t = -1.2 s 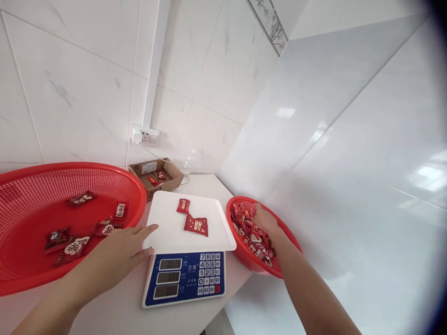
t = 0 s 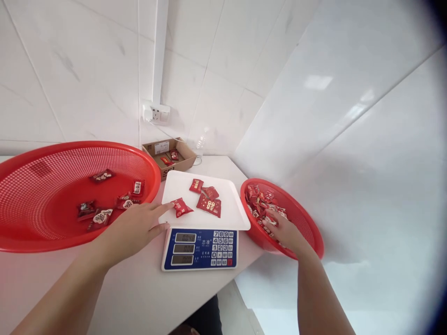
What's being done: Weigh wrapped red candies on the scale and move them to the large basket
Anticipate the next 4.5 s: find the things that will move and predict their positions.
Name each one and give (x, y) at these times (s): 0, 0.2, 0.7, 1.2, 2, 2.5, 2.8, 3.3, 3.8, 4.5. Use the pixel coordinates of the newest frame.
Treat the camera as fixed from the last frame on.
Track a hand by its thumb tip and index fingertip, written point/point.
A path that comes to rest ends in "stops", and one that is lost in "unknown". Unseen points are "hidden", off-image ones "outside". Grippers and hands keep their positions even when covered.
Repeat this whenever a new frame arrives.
orange-red wrapped candy: hidden hidden hidden hidden hidden hidden hidden (288, 212) (290, 207) (237, 187)
left hand: (167, 223)/(175, 203) (174, 226)/(180, 210) (174, 210)/(177, 203) (161, 200)/(162, 194) (162, 201)/(163, 194) (162, 204)/(165, 195) (162, 205)/(164, 196) (161, 206)/(162, 197) (163, 207)/(165, 198) (163, 208)/(167, 197)
right hand: (262, 217)/(260, 208) (267, 231)/(267, 222) (266, 235)/(265, 222) (272, 230)/(271, 219) (263, 234)/(254, 232) unknown

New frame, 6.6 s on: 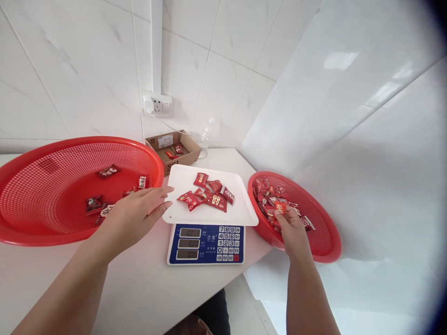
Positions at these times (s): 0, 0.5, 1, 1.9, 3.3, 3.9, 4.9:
orange-red wrapped candy: (281, 207) (278, 206) (277, 206) (286, 209) hidden (271, 236) hidden
left hand: (168, 201)/(171, 192) (169, 201)/(172, 191) (170, 202)/(172, 191) (173, 205)/(176, 193) (215, 191)/(218, 178) (258, 243)/(265, 223) (217, 211)/(211, 187)
right hand: (272, 209)/(274, 206) (272, 210)/(272, 206) (271, 209)/(271, 206) (282, 209)/(284, 201) unknown

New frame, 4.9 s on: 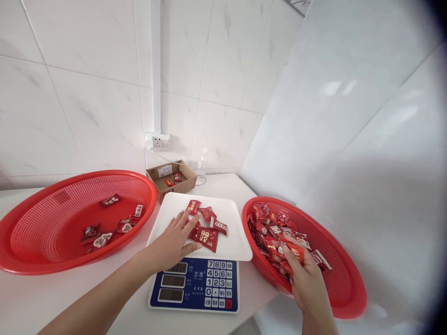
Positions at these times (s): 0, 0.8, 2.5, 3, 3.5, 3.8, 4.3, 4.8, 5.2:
red candy with yellow lettering: (193, 207) (193, 207) (193, 207) (193, 207) (193, 207) (193, 207) (193, 207) (187, 207) (181, 207)
puffy red wrapped candy: (180, 225) (180, 225) (180, 225) (180, 225) (180, 225) (180, 225) (178, 221) (177, 217) (175, 213)
left hand: (201, 242)/(199, 215) (122, 239)/(125, 224) unknown

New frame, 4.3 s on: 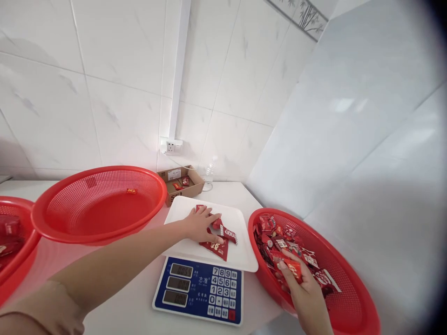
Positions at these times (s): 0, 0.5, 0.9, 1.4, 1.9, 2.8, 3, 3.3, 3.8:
large dark red candy packet: (216, 247) (216, 247) (216, 247) (216, 247) (227, 242) hidden hidden hidden hidden
red candy with yellow lettering: (200, 208) (195, 209) (190, 210) (140, 212) (85, 214) stops
puffy red wrapped candy: (189, 223) (187, 219) (186, 215) (155, 219) (117, 224) (117, 224) (117, 224) hidden hidden
dark red candy bar with white lettering: (229, 234) (229, 234) (229, 234) (229, 234) (234, 235) (192, 192) (148, 181) (137, 209) (137, 209)
orange-red wrapped candy: (291, 267) (290, 266) (290, 268) (288, 265) (290, 269) (290, 269) (291, 268) (291, 268) (264, 248)
left hand: (225, 243)/(220, 215) (216, 219)/(212, 217) (201, 198)/(195, 204) (153, 195)/(151, 196) (237, 260)/(238, 228) (200, 195)/(194, 193) (160, 181)/(153, 183) (141, 191)/(140, 184) (139, 261)/(142, 254)
right hand: (280, 261)/(281, 249) (279, 259)/(281, 250) (280, 260)/(281, 251) (279, 259)/(280, 249) (280, 260)/(280, 251) (280, 259)/(280, 251) (280, 260)/(280, 252) (280, 258)/(280, 251) (254, 243)/(256, 237)

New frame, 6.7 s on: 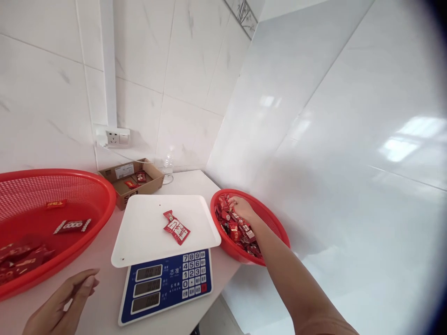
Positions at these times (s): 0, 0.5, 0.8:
right hand: (229, 206)/(225, 203) (221, 210)/(222, 200) (229, 203)/(225, 200)

